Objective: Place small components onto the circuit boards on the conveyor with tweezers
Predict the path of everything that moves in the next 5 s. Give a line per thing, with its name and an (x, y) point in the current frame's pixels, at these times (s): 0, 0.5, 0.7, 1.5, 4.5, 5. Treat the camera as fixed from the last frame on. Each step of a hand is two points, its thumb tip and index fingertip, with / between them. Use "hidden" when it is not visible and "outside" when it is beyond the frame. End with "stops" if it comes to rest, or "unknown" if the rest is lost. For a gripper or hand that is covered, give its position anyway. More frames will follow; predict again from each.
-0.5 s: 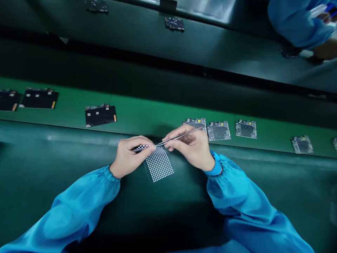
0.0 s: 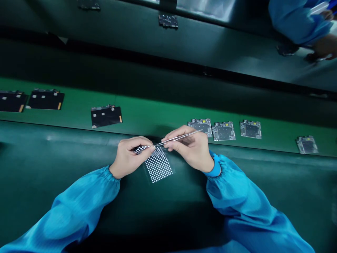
metal tweezers: (179, 138) (176, 137) (188, 135) (244, 127) (280, 136) (259, 150)
clear sheet of white dot stickers: (156, 163) (155, 162) (161, 163) (172, 167) hidden hidden
left hand: (154, 147)/(153, 149) (153, 146)/(152, 149) (155, 148)/(154, 150) (166, 154)/(166, 152) unknown
right hand: (163, 145)/(167, 144) (161, 142)/(165, 144) (178, 136)/(180, 137) (233, 126)/(233, 127) (273, 132)/(270, 133) (258, 145)/(250, 140)

